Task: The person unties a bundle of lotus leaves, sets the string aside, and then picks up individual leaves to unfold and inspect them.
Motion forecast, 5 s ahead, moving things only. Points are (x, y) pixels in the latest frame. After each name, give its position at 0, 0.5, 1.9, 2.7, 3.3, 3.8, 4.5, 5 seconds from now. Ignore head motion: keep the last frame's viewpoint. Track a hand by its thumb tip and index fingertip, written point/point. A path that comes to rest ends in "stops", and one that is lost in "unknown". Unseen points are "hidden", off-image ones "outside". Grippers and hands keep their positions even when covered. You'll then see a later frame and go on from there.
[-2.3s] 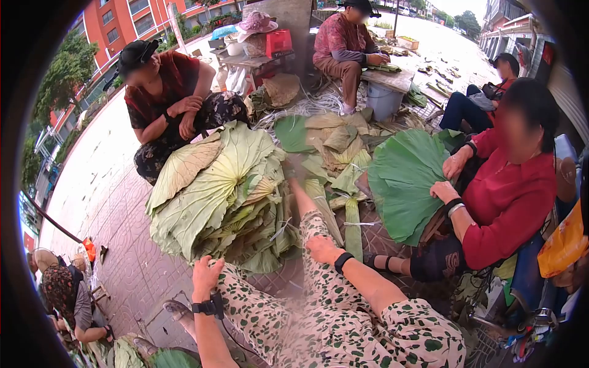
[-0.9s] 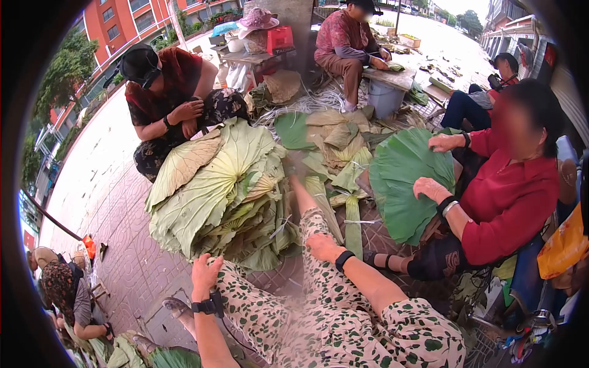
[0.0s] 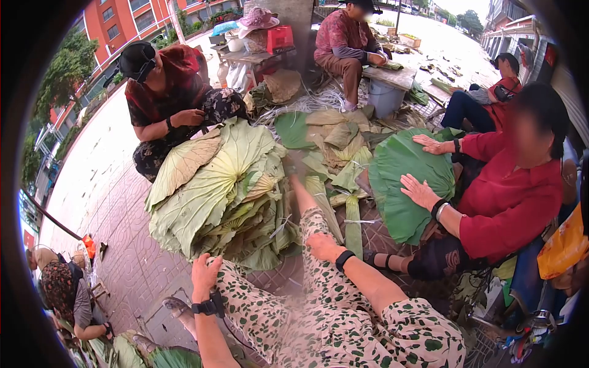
right hand: (315, 250)/(308, 246) (315, 250)/(308, 246) (314, 250)/(308, 245) (315, 249)/(308, 246) (314, 248)/(308, 245) (315, 248)/(308, 245) (314, 247)/(308, 244) (318, 228)/(314, 224)

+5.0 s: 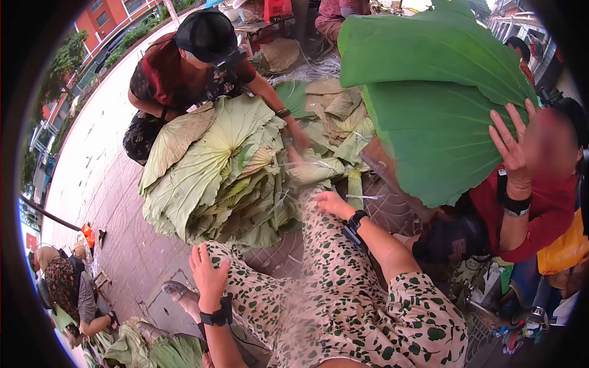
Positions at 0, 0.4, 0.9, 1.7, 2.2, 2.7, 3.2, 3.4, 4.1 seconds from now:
rolled pale green lotus leaf bundle: (355, 190) (355, 190) (355, 190) (329, 153) (282, 139) (241, 303) (247, 300) (209, 283) (183, 303)
white plastic string: (361, 197) (361, 197) (361, 197) (358, 197) (354, 172) (279, 229) (255, 263) (244, 259) (256, 266)
left hand: (225, 264)/(202, 245) (233, 285)/(208, 268) (228, 285)/(204, 268) (229, 274)/(203, 262) (228, 283)/(203, 270) (245, 288)/(218, 266) (289, 277)/(280, 260) (273, 264)/(267, 254) (244, 264)/(252, 261)
right hand: (319, 205)/(315, 201) (325, 188)/(323, 178) (357, 222)/(360, 214) (352, 221)/(355, 218) (358, 202)/(354, 197) (327, 244)/(315, 238) (300, 246)/(289, 245) (284, 254)/(275, 247) (282, 266)/(270, 257)

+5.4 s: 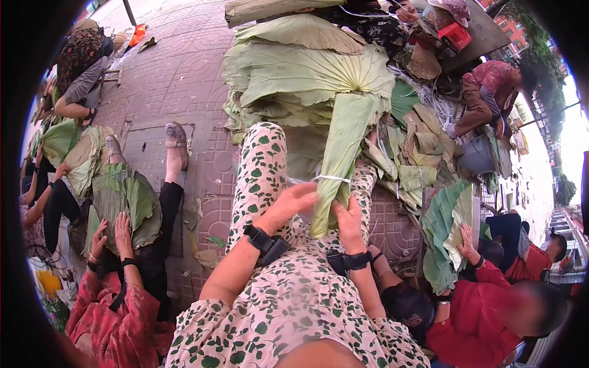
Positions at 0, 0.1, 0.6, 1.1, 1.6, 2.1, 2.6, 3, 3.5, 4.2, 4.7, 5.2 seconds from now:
rolled pale green lotus leaf bundle: (341, 161) (313, 164) (326, 166) (326, 168) (329, 172) (339, 177) (331, 166) (330, 164) (329, 165) (329, 167) stops
white plastic string: (329, 178) (313, 183) (308, 191) (309, 192) (311, 193) (320, 185) (318, 191) (317, 192) (326, 192) (335, 194) (318, 198) (363, 202)
left hand: (314, 192)/(317, 187) (317, 198)/(319, 190) (319, 210)/(315, 191) (319, 211)/(315, 193) (320, 213)/(316, 195) (319, 206)/(319, 191) (313, 198)/(313, 185) (312, 198)/(312, 184) unknown
right hand: (334, 201)/(336, 188) (323, 203)/(325, 190) (331, 202)/(335, 186) (333, 200)/(334, 195) (333, 201)/(336, 195) (364, 194)/(363, 193) (337, 204)/(334, 209) (335, 210)/(331, 214) (351, 214)/(342, 211) (381, 217)/(371, 217) (341, 221)/(334, 217) (395, 211)/(391, 205)

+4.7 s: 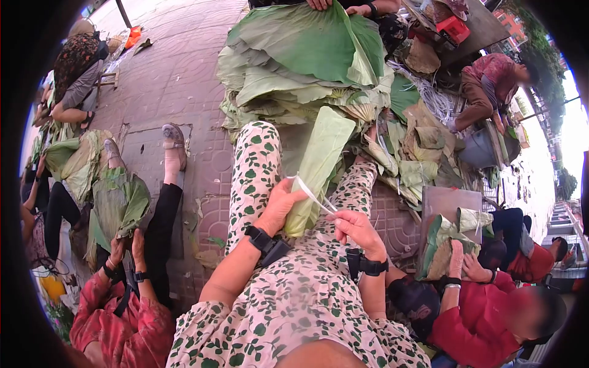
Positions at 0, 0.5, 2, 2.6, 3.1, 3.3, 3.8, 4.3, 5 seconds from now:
rolled pale green lotus leaf bundle: (318, 166) (320, 166) (330, 174) (330, 174) (328, 175) (329, 175) (327, 177) (326, 178) (329, 173)
white plastic string: (315, 198) (360, 201) hidden hidden hidden hidden hidden hidden hidden
left hand: (308, 191)/(307, 180) (308, 191)/(309, 180) (313, 196)/(316, 186) (317, 199)/(320, 188) unknown
right hand: (338, 220)/(331, 216) (393, 210)/(389, 204) (326, 210)/(324, 201) (329, 210)/(328, 201) (327, 210)/(329, 207) (327, 209)/(329, 207) (326, 209)/(327, 206) (325, 209)/(325, 204) (328, 206)/(327, 199)

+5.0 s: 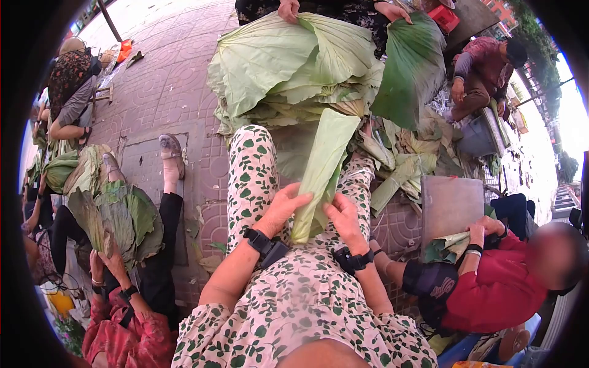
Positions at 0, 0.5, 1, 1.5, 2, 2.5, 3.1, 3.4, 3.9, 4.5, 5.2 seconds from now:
rolled pale green lotus leaf bundle: (324, 171) (321, 170) (316, 168) (326, 175) (324, 177) (330, 179) (330, 180) (333, 179) (331, 180) (329, 185) (326, 187)
left hand: (310, 194)/(310, 185) (303, 190)/(310, 184) (299, 192)/(309, 186) (301, 195)/(303, 180) (300, 195)/(302, 179) (311, 196)/(301, 176) (310, 202)/(310, 188) (307, 199)/(309, 185) (308, 200)/(309, 188) (308, 201)/(310, 189) (308, 201)/(309, 192)
right hand: (325, 205)/(324, 197) (332, 203)/(332, 190) (331, 202)/(340, 185) (345, 197)/(351, 183) (341, 201)/(348, 187) (345, 199)/(352, 184) (345, 200)/(350, 185) (349, 199)/(355, 185) (347, 200)/(352, 186) (345, 200)/(348, 187) (342, 202)/(347, 188)

